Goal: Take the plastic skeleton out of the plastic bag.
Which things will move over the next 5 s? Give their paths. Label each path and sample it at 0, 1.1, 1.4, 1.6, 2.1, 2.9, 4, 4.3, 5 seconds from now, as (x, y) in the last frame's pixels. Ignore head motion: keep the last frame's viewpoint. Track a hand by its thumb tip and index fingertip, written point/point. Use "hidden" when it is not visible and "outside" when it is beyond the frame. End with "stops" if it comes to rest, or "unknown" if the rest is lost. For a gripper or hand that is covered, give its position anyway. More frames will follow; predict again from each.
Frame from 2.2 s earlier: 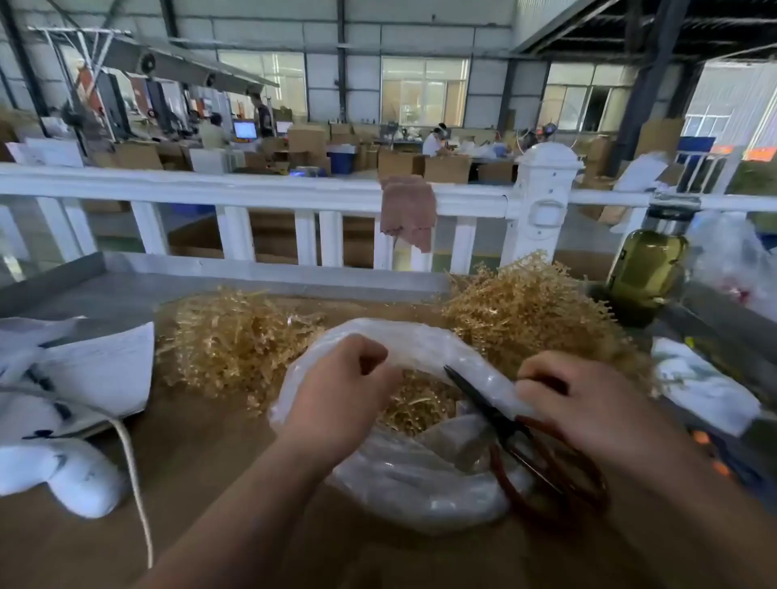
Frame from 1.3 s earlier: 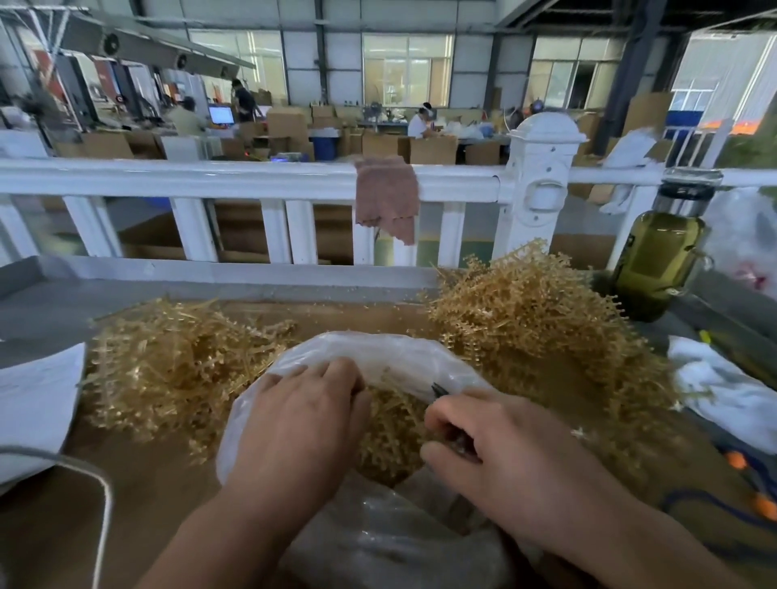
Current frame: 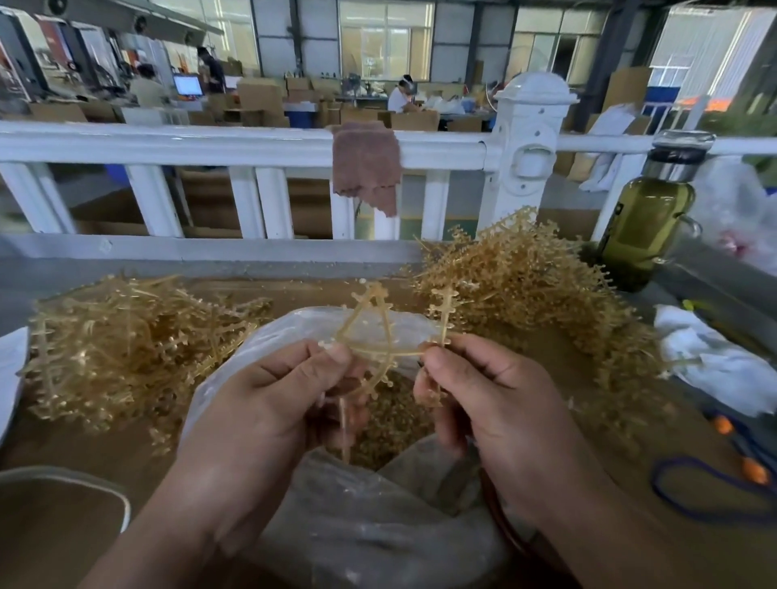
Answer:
red-handled scissors: (492, 495) (492, 495) (492, 495) (492, 495) (492, 495) (492, 495) (492, 495) (492, 495) (505, 453)
amber plastic skeleton: (386, 346) (411, 383) (417, 389) (416, 385) (418, 378) (415, 365) (407, 374) (400, 370) (359, 364)
left hand: (349, 355)/(363, 381) (360, 375)/(347, 315) (399, 384)/(407, 380) (395, 377)/(398, 378) (424, 400)/(406, 385) (409, 400)/(397, 397) (414, 378)/(408, 371) (381, 367)/(383, 363) (353, 354)/(356, 358)
right hand: (432, 348)/(417, 378) (447, 369)/(426, 368) (449, 359)/(433, 350) (439, 378)/(433, 341) (431, 394)/(447, 347) (432, 375)/(437, 337) (425, 397)/(424, 356) (472, 340)/(456, 335) (542, 489)/(544, 450)

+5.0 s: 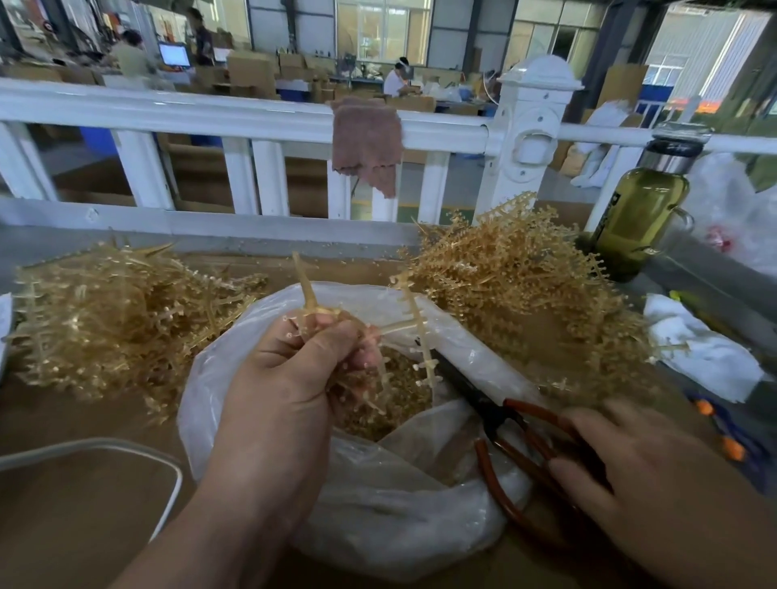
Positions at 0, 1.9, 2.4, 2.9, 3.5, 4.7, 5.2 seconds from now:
red-handled scissors: (500, 427) hidden (503, 340) (460, 352) (451, 378) (467, 386) (505, 343)
amber plastic skeleton: (362, 334) (379, 359) hidden hidden hidden hidden hidden
left hand: (356, 324)/(358, 329) (375, 341)/(372, 347) (425, 353)/(422, 357) (400, 337)/(389, 397) (422, 341)/(407, 403) (410, 353)/(429, 402) (431, 369)/(436, 396)

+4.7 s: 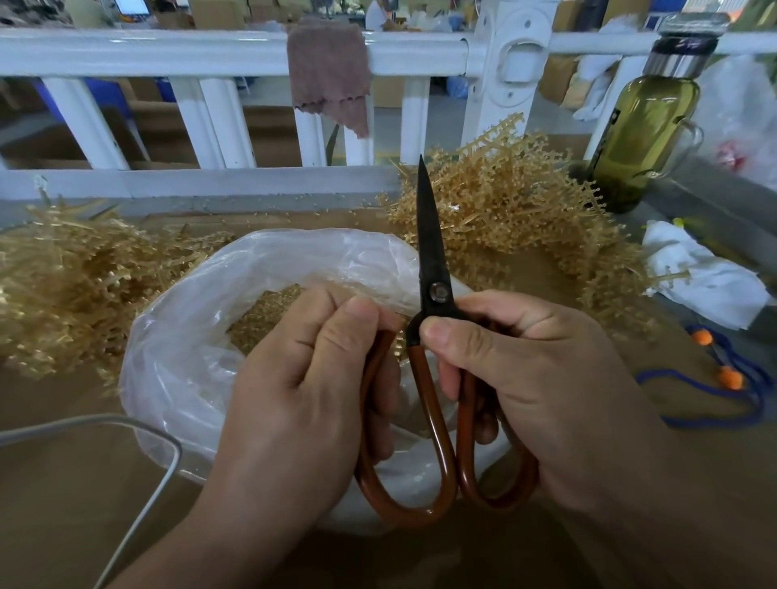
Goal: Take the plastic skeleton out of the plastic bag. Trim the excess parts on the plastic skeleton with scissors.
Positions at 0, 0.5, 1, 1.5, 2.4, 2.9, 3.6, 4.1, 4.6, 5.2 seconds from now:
red-handled scissors: (438, 325) (478, 272) (417, 253) (521, 260) (516, 282) (481, 292) (446, 315) (436, 280) (426, 263) (465, 248)
amber plastic skeleton: hidden hidden hidden hidden (361, 347) (361, 347) (374, 353) (371, 317) (332, 252) (353, 262)
left hand: (366, 290)/(396, 346) (388, 306)/(406, 340) (392, 307)/(395, 328) (405, 316)/(410, 271) (324, 310)/(302, 333) (354, 325)/(326, 338) (361, 326)/(355, 344) (361, 296)/(348, 317) (333, 244)/(331, 266) (378, 280)/(383, 262)
right hand: (427, 326)/(418, 336) (563, 221)/(456, 276) (396, 350)/(439, 229) (483, 290)/(475, 252) (548, 268)/(439, 274) (487, 300)/(427, 293) (414, 345)/(397, 303) (390, 296)/(388, 286) (359, 311)/(383, 250) (407, 295)/(415, 242)

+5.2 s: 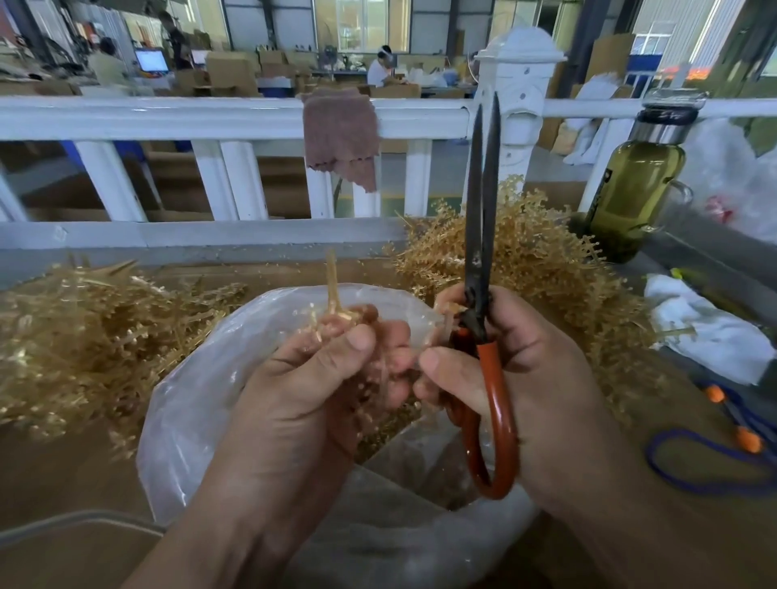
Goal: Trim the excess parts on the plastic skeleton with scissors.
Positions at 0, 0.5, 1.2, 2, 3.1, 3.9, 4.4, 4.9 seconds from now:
red-handled scissors: (478, 322) (453, 395) (450, 396) (455, 406) (461, 407) (464, 405) stops
amber plastic skeleton: (374, 342) (319, 326) (328, 322) (339, 334) (347, 337) stops
left hand: (394, 351)/(398, 330) (312, 311)/(320, 316) (328, 320)/(337, 327) (333, 326)/(338, 337) (335, 329)/(343, 335) (334, 334)/(344, 335) (327, 320)/(349, 315) (342, 322)/(367, 330)
right hand: (422, 366)/(430, 316) (415, 426)/(395, 381) (401, 442)/(416, 364) (402, 434)/(416, 391) (405, 432)/(429, 403) (415, 428)/(445, 416) (416, 432)/(432, 402) (424, 425)/(429, 381)

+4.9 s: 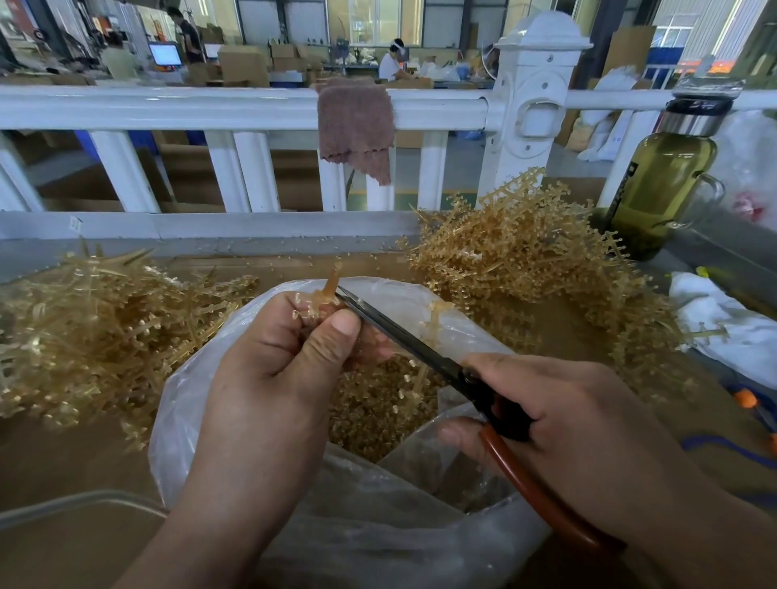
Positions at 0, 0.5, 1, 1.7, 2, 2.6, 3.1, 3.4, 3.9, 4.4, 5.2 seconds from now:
red-handled scissors: (490, 404) (491, 406) (487, 407) (556, 325) (565, 328) (583, 317) (520, 354) (490, 401) (485, 413) stops
amber plastic skeleton: (370, 338) (372, 341) (368, 340) (429, 354) (425, 346) (441, 349) (323, 273) (292, 248) (320, 264) (331, 270) (334, 270)
left hand: (360, 318)/(385, 327) (349, 314)/(371, 321) (346, 312)/(371, 328) (441, 391)/(427, 369) (388, 342)/(396, 356) (441, 414)/(419, 367) (319, 304)/(311, 316) (280, 285)/(281, 300) (304, 293)/(300, 314) (311, 295)/(301, 318) (308, 301)/(312, 318)
right hand: (445, 428)/(448, 381) (440, 430)/(450, 394) (439, 430)/(458, 418) (493, 341)/(494, 322) (498, 352)/(501, 318) (513, 331)/(519, 303) (492, 376)/(467, 328) (456, 450)/(441, 390) (433, 459)/(450, 412) (432, 454)/(453, 411) (437, 444)/(469, 429)

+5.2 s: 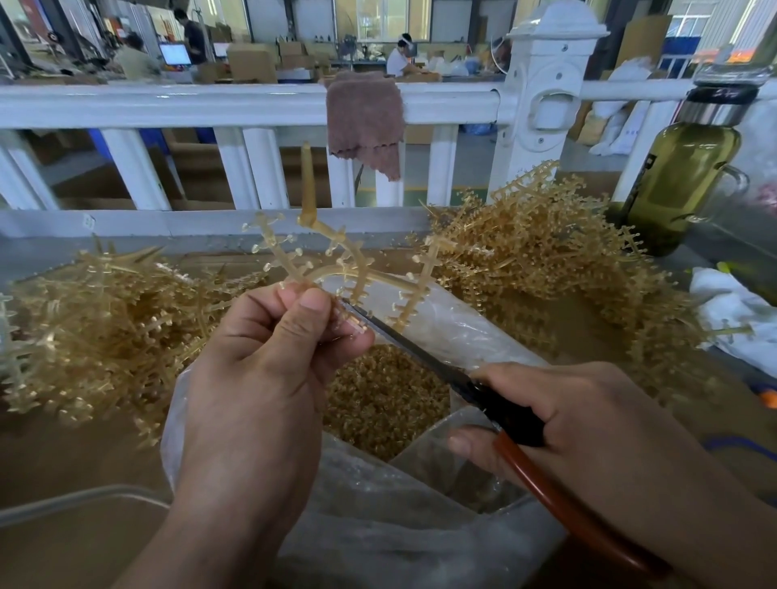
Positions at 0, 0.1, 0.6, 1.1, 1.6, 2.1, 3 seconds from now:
amber plastic skeleton: (346, 265) (346, 264) (345, 269) (349, 271) (353, 274) (364, 275) (350, 274)
left hand: (320, 296)/(324, 314) (320, 294)/(325, 315) (320, 299)/(320, 314) (322, 300)/(321, 314) (324, 302)/(325, 319) (334, 304)/(334, 317) (326, 304)/(330, 322)
right hand: (452, 442)/(484, 427) (452, 442)/(482, 425) (449, 443)/(497, 437) (449, 436)/(498, 439) (443, 450)/(488, 439) (446, 446)/(486, 433) (446, 444)/(462, 415)

